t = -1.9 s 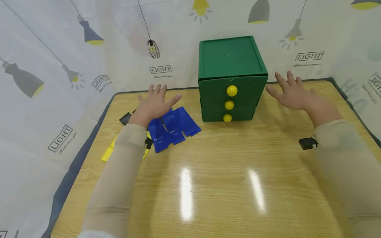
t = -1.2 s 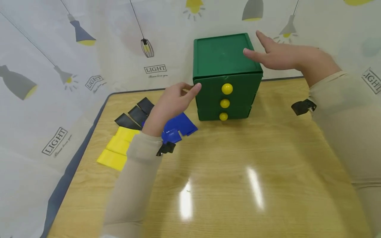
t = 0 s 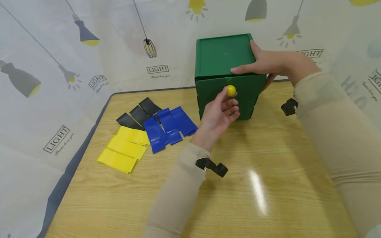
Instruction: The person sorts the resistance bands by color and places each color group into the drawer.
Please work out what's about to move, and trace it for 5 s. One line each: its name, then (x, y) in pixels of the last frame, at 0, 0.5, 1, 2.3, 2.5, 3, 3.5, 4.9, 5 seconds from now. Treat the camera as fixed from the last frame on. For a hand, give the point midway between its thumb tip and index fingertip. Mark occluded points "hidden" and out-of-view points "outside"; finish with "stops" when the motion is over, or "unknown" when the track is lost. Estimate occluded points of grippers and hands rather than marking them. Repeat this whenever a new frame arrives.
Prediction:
green drawer with yellow knob: (231, 86) (232, 94) (232, 102) (234, 112) stops
left hand: (230, 92) (230, 103) (231, 114) (233, 126) (234, 126) (243, 135) (242, 131) (213, 131) (192, 122)

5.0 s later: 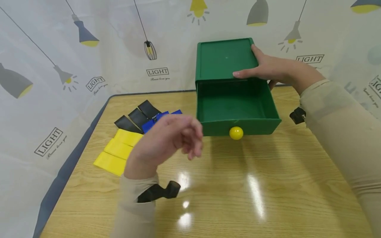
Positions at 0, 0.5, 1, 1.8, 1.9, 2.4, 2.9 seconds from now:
blue resistance band: (148, 126) (148, 126) (155, 137) (153, 134) (152, 132) (146, 122) hidden
left hand: (196, 127) (150, 112) (151, 123) (148, 120) (148, 118) (146, 111) (149, 103)

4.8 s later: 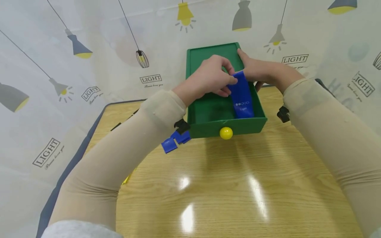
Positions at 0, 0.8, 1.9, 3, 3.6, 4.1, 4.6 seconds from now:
blue resistance band: (242, 97) (243, 101) (241, 106) (240, 101) stops
blue resistance band: (168, 145) (168, 145) (168, 145) (168, 145) (168, 145) (165, 135) (163, 135)
left hand: (234, 82) (239, 88) (234, 92) (212, 85) (163, 105) (160, 120) (157, 121)

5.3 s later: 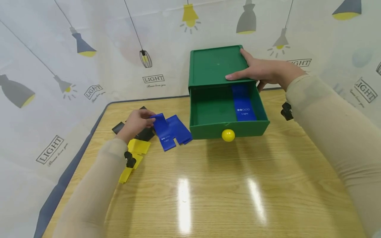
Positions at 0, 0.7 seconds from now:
blue resistance band: (164, 132) (158, 114)
left hand: (158, 118) (152, 104)

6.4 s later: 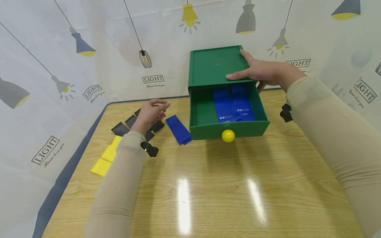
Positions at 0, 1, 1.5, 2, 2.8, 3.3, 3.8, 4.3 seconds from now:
blue resistance band: (179, 130) (179, 130) (179, 131) (179, 131) (176, 125) (168, 107) hidden (170, 98)
left hand: (171, 104) (173, 119) (172, 120) (171, 121) (170, 112) (165, 88) (163, 75) (166, 68)

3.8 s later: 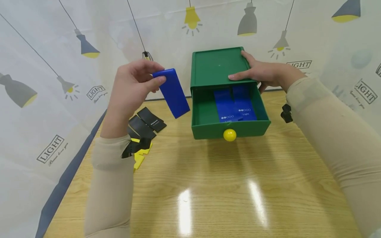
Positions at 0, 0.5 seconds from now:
left hand: (166, 76) (170, 68)

